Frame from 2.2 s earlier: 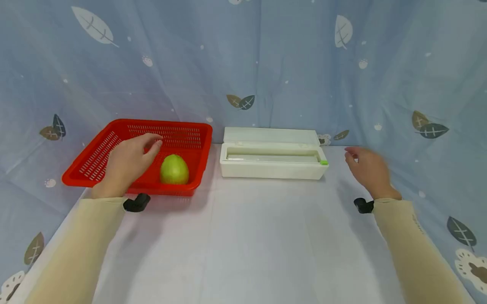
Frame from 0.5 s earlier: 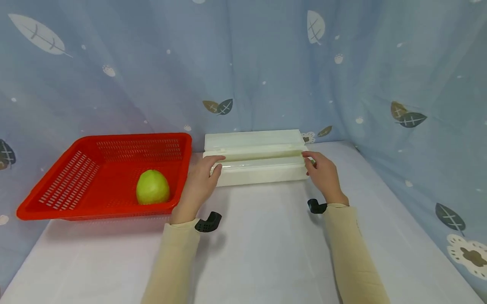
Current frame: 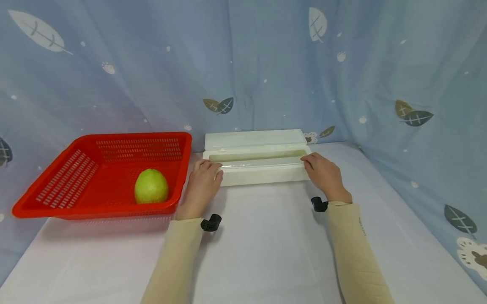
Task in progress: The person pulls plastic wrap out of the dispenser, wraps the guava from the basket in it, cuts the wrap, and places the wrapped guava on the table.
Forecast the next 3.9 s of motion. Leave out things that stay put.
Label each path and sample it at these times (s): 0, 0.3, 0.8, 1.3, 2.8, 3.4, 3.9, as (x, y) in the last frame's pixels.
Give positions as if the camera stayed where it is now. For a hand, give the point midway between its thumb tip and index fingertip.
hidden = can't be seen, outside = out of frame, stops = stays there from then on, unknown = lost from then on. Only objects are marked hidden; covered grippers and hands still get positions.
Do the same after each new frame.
left hand: (218, 169) (219, 170) (217, 164) (221, 166) (220, 157) (220, 163) (217, 181)
right hand: (303, 163) (302, 164) (302, 161) (302, 162) (306, 153) (310, 155) (310, 173)

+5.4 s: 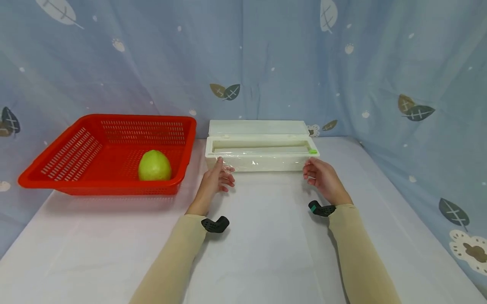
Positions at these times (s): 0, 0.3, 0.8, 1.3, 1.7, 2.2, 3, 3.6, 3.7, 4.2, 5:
clear plastic wrap sheet: (265, 160) (266, 158) (266, 156) (269, 152) (267, 154) (268, 154) (268, 152) (270, 150) (270, 150) stops
left hand: (226, 166) (225, 168) (224, 159) (224, 148) (225, 156) (224, 159) (223, 153) (223, 148) (223, 148) (223, 146) (223, 143)
right hand: (307, 164) (310, 163) (311, 159) (313, 155) (314, 154) (315, 152) (321, 147) (324, 146) (324, 145) (326, 145) (328, 144)

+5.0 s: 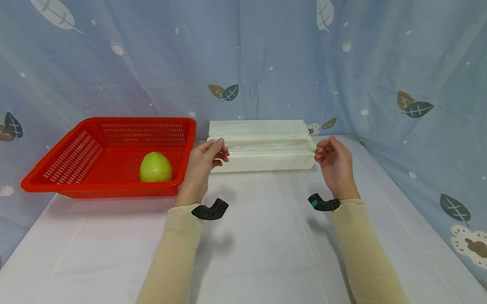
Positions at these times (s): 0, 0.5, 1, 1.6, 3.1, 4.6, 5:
right hand: (327, 142) (327, 142) (327, 143) (329, 141) (338, 137) (345, 136) (347, 136)

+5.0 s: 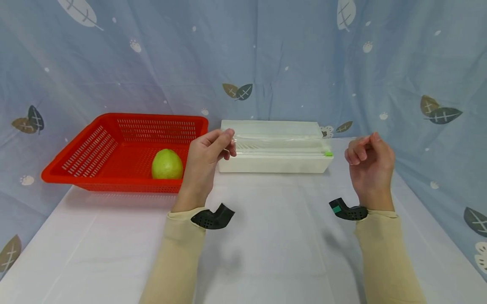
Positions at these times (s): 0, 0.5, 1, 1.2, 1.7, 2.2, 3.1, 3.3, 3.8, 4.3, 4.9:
left hand: (230, 137) (228, 136) (227, 134) (226, 134) (226, 132) (226, 132) (221, 129) stops
right hand: (367, 141) (367, 140) (369, 140) (370, 140) (375, 141) (378, 140) (369, 142) (365, 145) (379, 140) (390, 141) (397, 141)

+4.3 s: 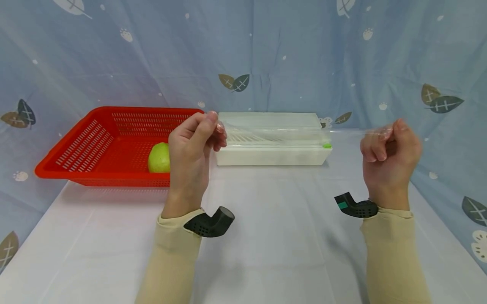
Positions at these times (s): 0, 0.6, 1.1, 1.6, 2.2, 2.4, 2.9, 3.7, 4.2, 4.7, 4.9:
clear plastic wrap sheet: (287, 133) (289, 133) (283, 151) (285, 174) (284, 193) (285, 195) (284, 196) (281, 203) stops
left hand: (213, 121) (214, 124) (222, 141) (229, 183) (223, 227) (220, 231) (218, 246) (213, 259) stops
right hand: (390, 133) (397, 132) (368, 150) (356, 192) (362, 234) (371, 237) (379, 244) (345, 262) (343, 259) stops

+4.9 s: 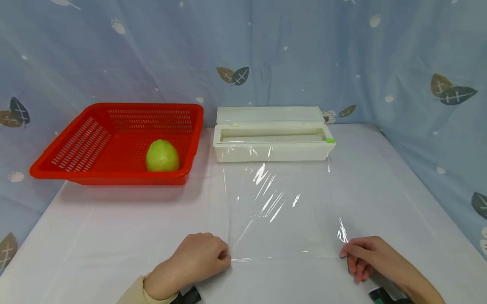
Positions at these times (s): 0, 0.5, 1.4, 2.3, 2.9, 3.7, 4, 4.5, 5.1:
green guava: (162, 156) (162, 156) (162, 156) (162, 156) (162, 156) (163, 156) (165, 156) (170, 157) (173, 155)
left hand: (214, 264) (213, 261) (212, 242) (209, 160) (164, 134) (162, 141) (166, 148) (169, 152) (172, 155)

